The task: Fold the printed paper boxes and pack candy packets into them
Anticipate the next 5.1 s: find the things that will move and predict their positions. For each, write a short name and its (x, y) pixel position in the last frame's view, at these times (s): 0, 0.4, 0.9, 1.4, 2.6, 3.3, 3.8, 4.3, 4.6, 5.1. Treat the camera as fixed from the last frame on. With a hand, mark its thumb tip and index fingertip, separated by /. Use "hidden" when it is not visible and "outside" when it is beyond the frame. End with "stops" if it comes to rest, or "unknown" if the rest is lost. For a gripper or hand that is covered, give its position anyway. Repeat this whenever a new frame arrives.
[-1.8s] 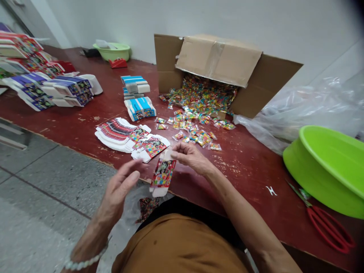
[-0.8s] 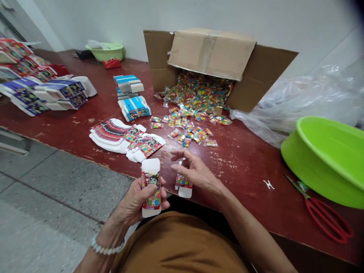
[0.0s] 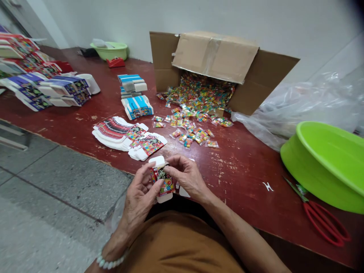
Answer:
red printed paper box: (163, 180) (160, 189) (154, 195) (152, 194) (155, 191) (147, 214) (160, 191) (157, 192) (159, 194) (156, 196)
small candy packet: (212, 144) (212, 144) (212, 144) (212, 144) (212, 144) (208, 144) (180, 164) hidden hidden hidden
left hand: (168, 181)/(156, 164) (161, 175)/(160, 171) (154, 178)/(157, 182) (147, 176)/(156, 176) (147, 167)/(165, 167) (154, 212)/(152, 209) (169, 198)/(168, 191) (156, 174)/(167, 186) (162, 180)/(168, 179) (150, 169)/(167, 173)
right hand: (163, 169)/(167, 163) (162, 170)/(167, 172) (159, 177)/(163, 176) (158, 178)/(163, 176) (157, 179)/(152, 184) (209, 142)/(212, 142) (185, 158)/(184, 156) (170, 168)/(173, 164) (158, 185)/(162, 178) (157, 181)/(161, 183)

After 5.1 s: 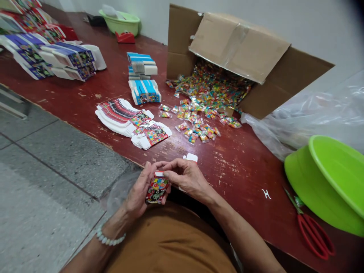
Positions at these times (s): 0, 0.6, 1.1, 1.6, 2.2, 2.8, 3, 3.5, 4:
red printed paper box: (157, 188) (143, 189) hidden hidden hidden hidden hidden hidden hidden
red printed paper box: (191, 160) (191, 160) (168, 183) (158, 184) (160, 186) (165, 182) (165, 191) (161, 189) (161, 189)
left hand: (155, 161)/(170, 166) (147, 171)/(150, 167) (166, 173)/(177, 183) (174, 201)/(170, 193) (177, 185)/(171, 185) (171, 180)/(158, 163) (170, 177)/(161, 172) (164, 173)/(161, 175) (162, 168)/(172, 176)
right hand: (161, 173)/(164, 176) (170, 204)/(169, 170) (173, 200)/(161, 192) (168, 182)/(162, 180) (167, 177)/(166, 175) (171, 170)/(171, 167) (169, 171)/(170, 174) (164, 175)/(167, 165) (166, 173)/(167, 173)

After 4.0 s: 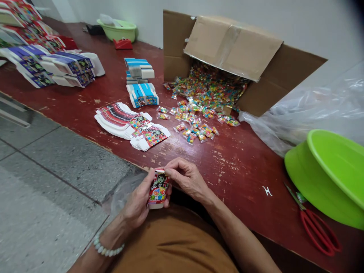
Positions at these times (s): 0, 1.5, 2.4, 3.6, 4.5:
red printed paper box: (159, 188) (163, 186) (145, 205) (164, 190) (163, 191)
small candy packet: (201, 137) (201, 137) (205, 136) (166, 180) hidden
left hand: (159, 168)/(170, 176) (162, 170)/(173, 168) (143, 214)/(144, 209) (173, 189)/(174, 180) (167, 170)/(170, 178)
right hand: (163, 173)/(165, 173) (166, 172)/(165, 172) (205, 132)/(206, 134) (167, 173)/(165, 177) (170, 175)/(168, 177)

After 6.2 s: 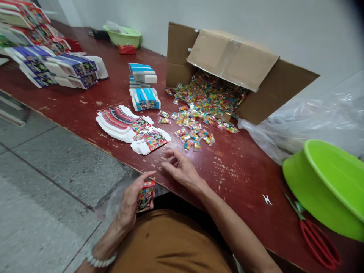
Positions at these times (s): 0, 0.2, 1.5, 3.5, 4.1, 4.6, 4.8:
red printed paper box: (155, 140) (154, 140) (160, 174) (158, 186) (152, 213) (156, 192) (159, 190)
small candy packet: (197, 146) (197, 146) (197, 146) (197, 146) (198, 145) (166, 177) hidden
left hand: (147, 178)/(155, 173) (140, 188)/(143, 183) (173, 176)/(169, 175) (156, 164)/(164, 161) (150, 213)/(147, 208) (161, 197)/(162, 184) (163, 196)/(164, 178)
right hand: (161, 163)/(161, 155) (160, 141)/(167, 134) (165, 166)/(164, 167) (162, 170)/(164, 174) (194, 146)/(198, 145) (169, 174)/(165, 165) (160, 178)/(160, 176)

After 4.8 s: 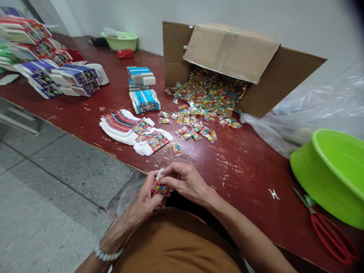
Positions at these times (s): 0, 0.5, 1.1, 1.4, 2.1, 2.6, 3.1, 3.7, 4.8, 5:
red printed paper box: (161, 189) (161, 192) (158, 194) (156, 195) hidden hidden hidden hidden hidden hidden
red printed paper box: (157, 140) (157, 140) (157, 140) (157, 140) (157, 140) (154, 175) (151, 178) (163, 175) (159, 185) (159, 184)
left hand: (166, 195)/(166, 177) (162, 175)/(168, 170) (153, 166)/(166, 166) (155, 168)/(169, 168) (144, 184)/(141, 177) (154, 178)/(163, 170) (170, 182)/(169, 183) (164, 177)/(152, 164) (156, 167)/(169, 178) (155, 167)/(170, 182)
right hand: (162, 178)/(162, 176) (162, 186)/(163, 169) (160, 180)/(162, 182) (157, 183)/(162, 186) (160, 143)/(170, 136) (161, 154)/(164, 155) (160, 173)/(156, 163) (166, 166)/(167, 160) (162, 171)/(162, 172) (164, 169)/(163, 171)

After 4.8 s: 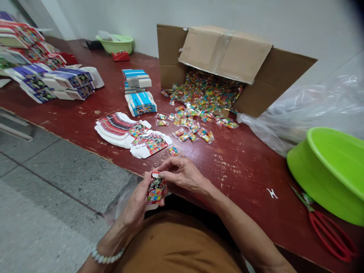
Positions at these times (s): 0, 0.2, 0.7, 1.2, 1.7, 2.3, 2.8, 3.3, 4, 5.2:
red printed paper box: (156, 190) (156, 189) (159, 191) (146, 214) (151, 201) (157, 195) (153, 199) (151, 200) (152, 199) hidden
small candy packet: (173, 151) (173, 151) (173, 151) (171, 151) (154, 189) (158, 184) hidden hidden hidden hidden
left hand: (153, 171)/(167, 181) (152, 171)/(168, 185) (159, 174)/(166, 169) (148, 218)/(146, 214) (155, 210)/(157, 195) (163, 204)/(164, 182) (157, 180)/(159, 172) (152, 172)/(161, 172) (147, 168)/(160, 167) (143, 188)/(142, 178)
right hand: (159, 174)/(160, 175) (161, 172)/(161, 175) (164, 175)/(161, 180) (172, 158)/(173, 157) (163, 184)/(156, 180) (161, 176)/(160, 180) (155, 187)/(156, 176) (156, 187)/(155, 176) (155, 184)/(156, 180) (159, 145)/(166, 137)

